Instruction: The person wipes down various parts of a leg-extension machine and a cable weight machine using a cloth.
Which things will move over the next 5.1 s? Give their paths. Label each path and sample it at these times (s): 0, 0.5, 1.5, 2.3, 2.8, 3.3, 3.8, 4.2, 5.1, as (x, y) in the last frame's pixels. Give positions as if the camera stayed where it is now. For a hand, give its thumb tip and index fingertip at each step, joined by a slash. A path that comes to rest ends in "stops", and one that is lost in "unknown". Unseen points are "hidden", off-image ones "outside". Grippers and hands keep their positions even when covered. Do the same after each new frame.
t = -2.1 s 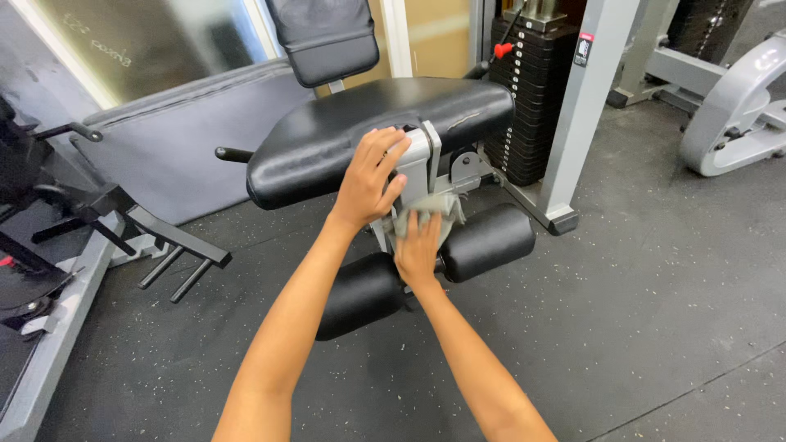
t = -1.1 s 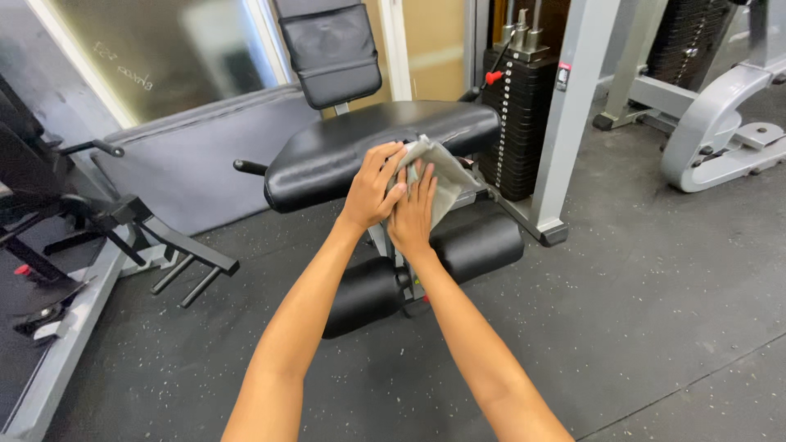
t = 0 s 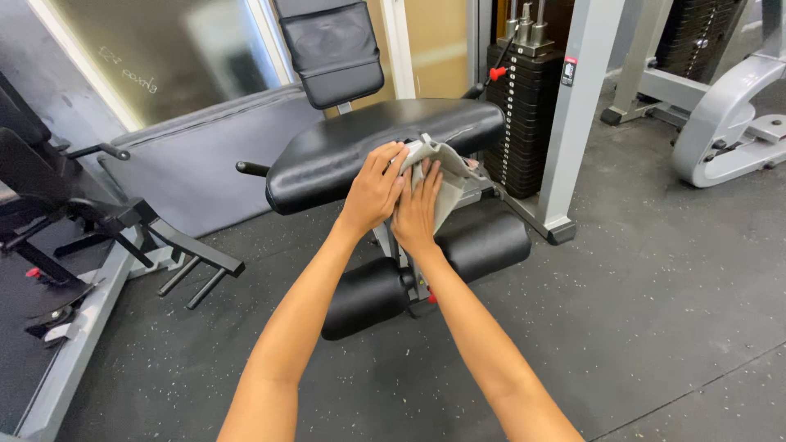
grey-green cleaning cloth: (440, 176) (438, 176) (427, 215) (439, 200) (438, 184) (438, 186) (432, 198) (426, 248) (442, 181)
left hand: (403, 175)/(408, 149) (412, 185)/(406, 149) (396, 179)/(401, 154) (407, 184)/(407, 153) (408, 184)/(405, 153) (410, 186)/(405, 154) stops
right hand: (398, 191)/(407, 164) (388, 193)/(405, 160) (410, 236)/(414, 206) (410, 221)/(403, 195) (405, 207)/(400, 177) (412, 216)/(409, 186) (416, 234)/(410, 203) (424, 274)/(413, 244) (414, 223)/(409, 187)

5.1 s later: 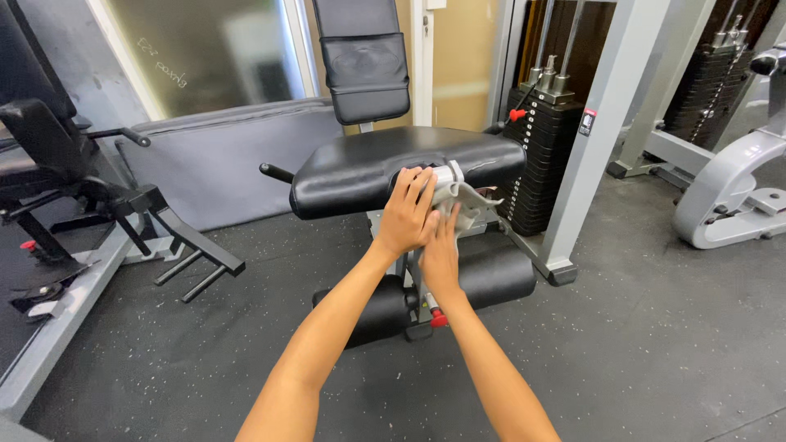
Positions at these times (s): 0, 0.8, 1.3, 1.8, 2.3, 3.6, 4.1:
grey-green cleaning cloth: (464, 205) (435, 268) (460, 226) (465, 205) (461, 205) (469, 198) (457, 207)
right hand: (430, 242)/(432, 207) (431, 300)/(433, 262) (432, 261)/(426, 227) (428, 247)/(427, 210) (433, 242)/(433, 208) (431, 235)/(432, 200) (434, 243)/(436, 208)

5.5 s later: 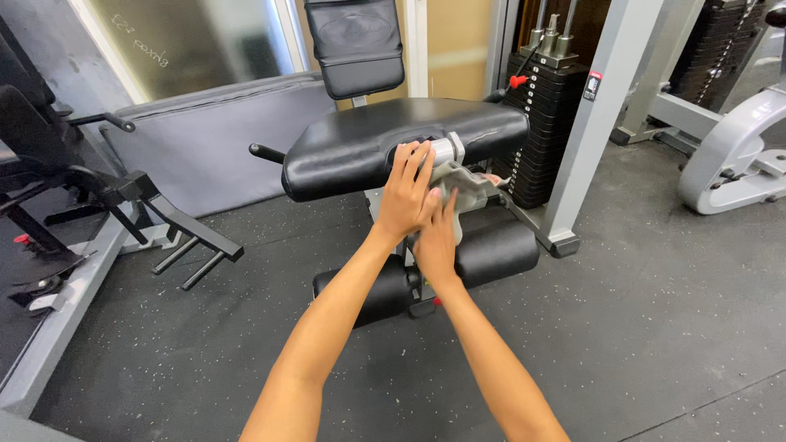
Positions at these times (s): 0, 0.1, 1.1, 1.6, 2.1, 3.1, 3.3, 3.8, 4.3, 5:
grey-green cleaning cloth: (464, 192) (441, 241) (463, 169) (454, 203) (440, 242) (460, 206) (437, 251) (446, 235) (467, 188) (458, 214)
right hand: (426, 230)/(430, 189) (429, 271)/(430, 233) (432, 208)/(434, 163) (433, 228)/(431, 199) (431, 264)/(436, 233) (428, 238)/(431, 204) (429, 269)/(440, 241) (428, 258)/(436, 226) (420, 212)/(436, 181) (426, 236)/(447, 209)

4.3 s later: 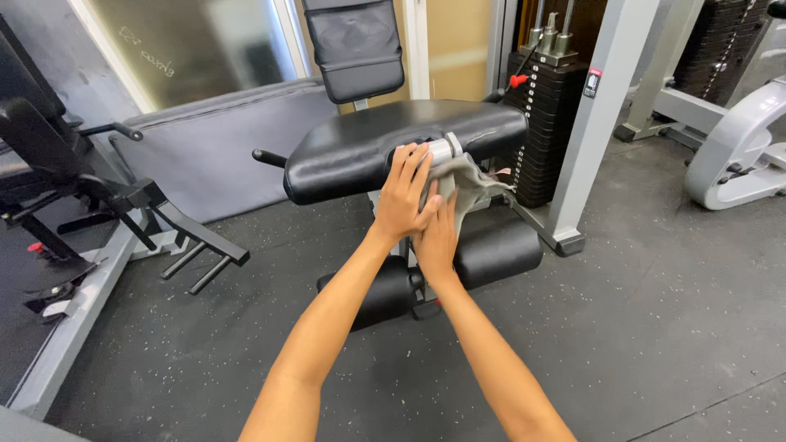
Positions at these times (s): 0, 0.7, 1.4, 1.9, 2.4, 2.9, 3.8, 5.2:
grey-green cleaning cloth: (464, 187) (457, 213) (446, 239) (461, 198) (457, 191) (439, 239) (464, 187) (454, 234)
left hand: (442, 195)/(432, 153) (441, 195)/(433, 152) (441, 196)/(431, 154) (438, 194)/(430, 153) (437, 195)/(429, 153) (438, 193)/(428, 153) (439, 193)/(429, 153) (429, 215)/(428, 180)
right hand: (418, 211)/(433, 180) (425, 235)/(445, 208) (432, 252)/(445, 227) (426, 215)/(431, 182) (420, 212)/(419, 182) (429, 258)/(427, 233) (417, 216)/(426, 178) (439, 254)/(431, 233)

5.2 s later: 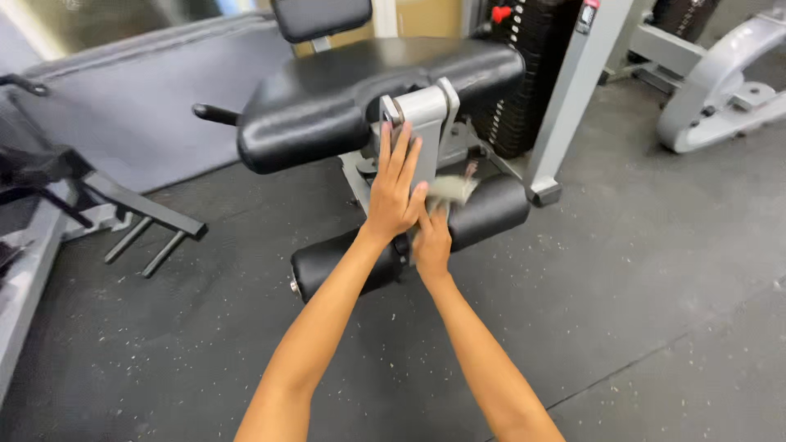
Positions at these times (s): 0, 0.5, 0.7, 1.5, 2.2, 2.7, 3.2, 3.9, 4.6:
grey-green cleaning cloth: (445, 195) (445, 237) (457, 250) (520, 166) (485, 182) (492, 199) (482, 204) (489, 208) (470, 208)
left hand: (424, 180)/(422, 137) (427, 240)/(427, 221) (432, 247)/(435, 245) (461, 207)/(463, 195) (442, 202)/(443, 199) (490, 197)/(481, 183) (503, 200)/(479, 183) (506, 204)/(487, 189) (485, 197)/(463, 191)
right hand: (428, 219)/(418, 196) (458, 256)/(439, 250) (473, 257)/(451, 251) (517, 167)/(516, 150) (477, 199)/(474, 188) (510, 181)/(497, 176) (504, 159)/(504, 184) (509, 176)/(497, 188) (512, 196)/(498, 180)

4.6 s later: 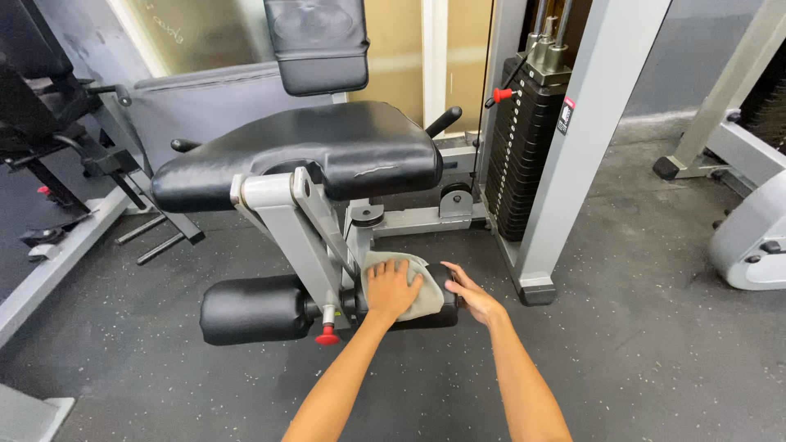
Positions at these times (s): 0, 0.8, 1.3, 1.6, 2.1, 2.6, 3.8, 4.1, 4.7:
grey-green cleaning cloth: (403, 284) (402, 286) (418, 289) (415, 287) (413, 290) (409, 287) (413, 290) (417, 291) (427, 291)
left hand: (420, 277)/(404, 265) (418, 282)/(403, 268) (438, 283)/(423, 271) (435, 284)/(420, 270) (432, 286)/(417, 273) (428, 284)/(412, 270) (431, 289)/(421, 270) (437, 291)/(425, 275) (448, 292)/(437, 272)
right hand: (443, 283)/(444, 262) (437, 289)/(441, 259) (456, 263)/(445, 261) (446, 284)/(446, 261) (461, 270)/(448, 262) (456, 270)/(446, 259) (446, 273)/(443, 263) (438, 263)/(439, 266) (448, 284)/(445, 266)

